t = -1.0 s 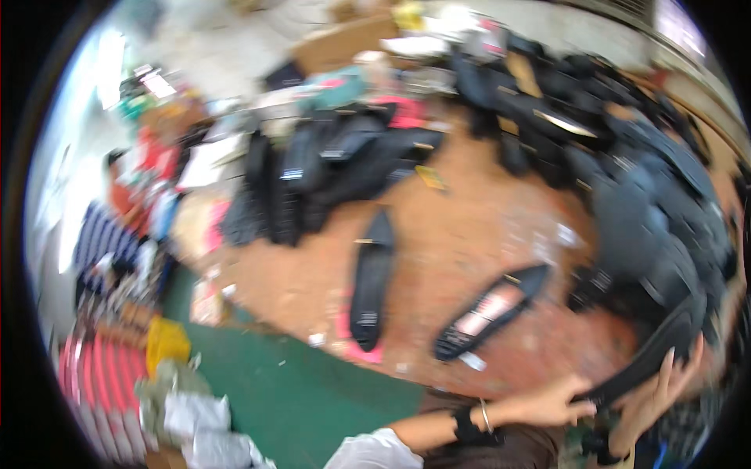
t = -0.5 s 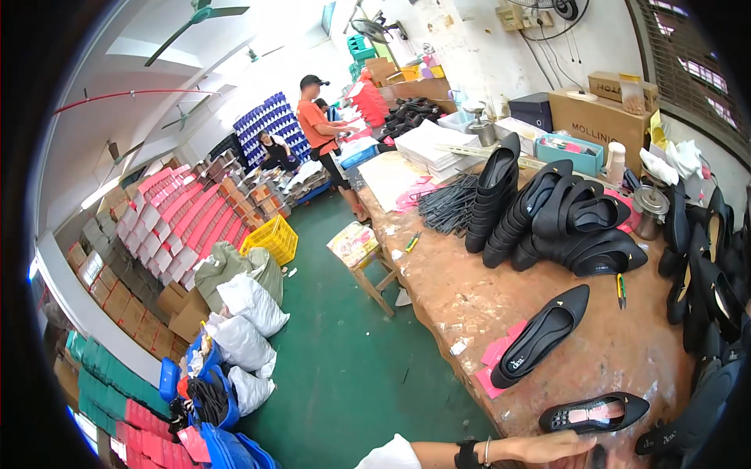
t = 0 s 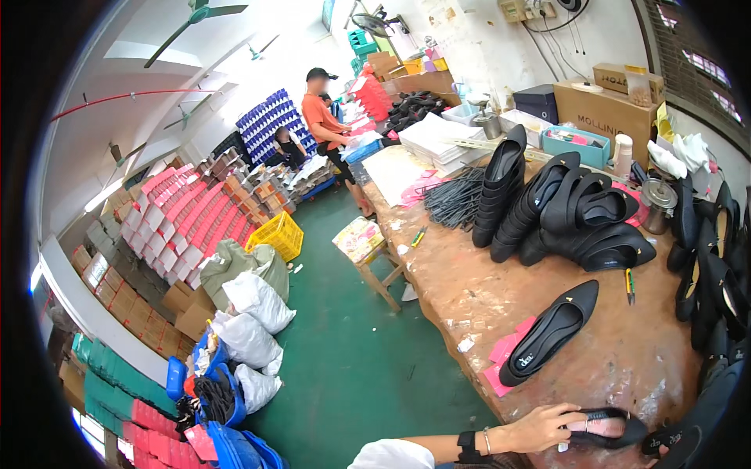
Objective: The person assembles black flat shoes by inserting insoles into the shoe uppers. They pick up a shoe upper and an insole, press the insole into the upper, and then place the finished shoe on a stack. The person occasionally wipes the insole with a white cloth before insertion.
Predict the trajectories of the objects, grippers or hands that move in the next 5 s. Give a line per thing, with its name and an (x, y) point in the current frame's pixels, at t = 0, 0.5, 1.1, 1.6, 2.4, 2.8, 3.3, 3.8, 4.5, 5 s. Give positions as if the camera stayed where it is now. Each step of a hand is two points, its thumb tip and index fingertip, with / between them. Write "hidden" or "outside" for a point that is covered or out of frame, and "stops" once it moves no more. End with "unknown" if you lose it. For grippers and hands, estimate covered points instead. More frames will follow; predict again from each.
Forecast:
black flat shoe with pink inner sole: (596, 428) (564, 443) (564, 449) (574, 452) (601, 447) (587, 454) (596, 445) (592, 446) (595, 342) (553, 337)
black insole with white logo: outside (578, 449) (569, 448) (576, 450) (579, 467) (569, 467) (583, 457) (577, 459) (585, 353) (547, 345)
black insole with white logo: (702, 410) (702, 410) (702, 410) (702, 410) (702, 410) (702, 410) (702, 410) (702, 410) (702, 410) (706, 392)
left hand: (560, 443)/(560, 433) (540, 456)/(553, 412) outside/(534, 402) (541, 445)/(547, 432) outside outside outside outside (546, 414)/(545, 402) (534, 363)/(520, 346)
right hand: outside/(650, 440) (557, 458)/(562, 443) (535, 451)/(540, 434) (536, 452)/(534, 444) outside (580, 458)/(595, 439) (573, 468)/(600, 441) (590, 444)/(599, 437) (676, 425)/(686, 424) (671, 410)/(680, 411)

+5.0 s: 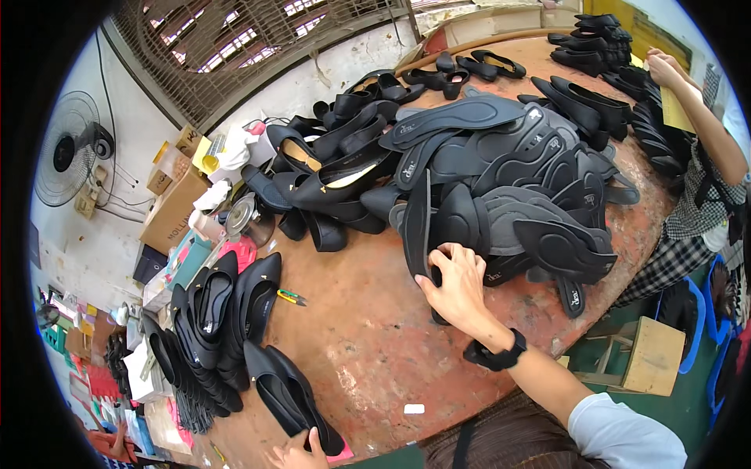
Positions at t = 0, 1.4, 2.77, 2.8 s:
black flat shoe with tan inner sole: (385, 205) (385, 205) (435, 396) (435, 397)
black insole with white logo: (419, 234) (518, 325) (430, 381) (430, 382)
left hand: (316, 429)/(302, 432) (445, 423)/(425, 393) (394, 426)/(384, 416) (397, 424)/(384, 415)
right hand: (421, 282)/(430, 268) (544, 309)/(507, 288) (424, 420)/(409, 413) (425, 418)/(412, 411)

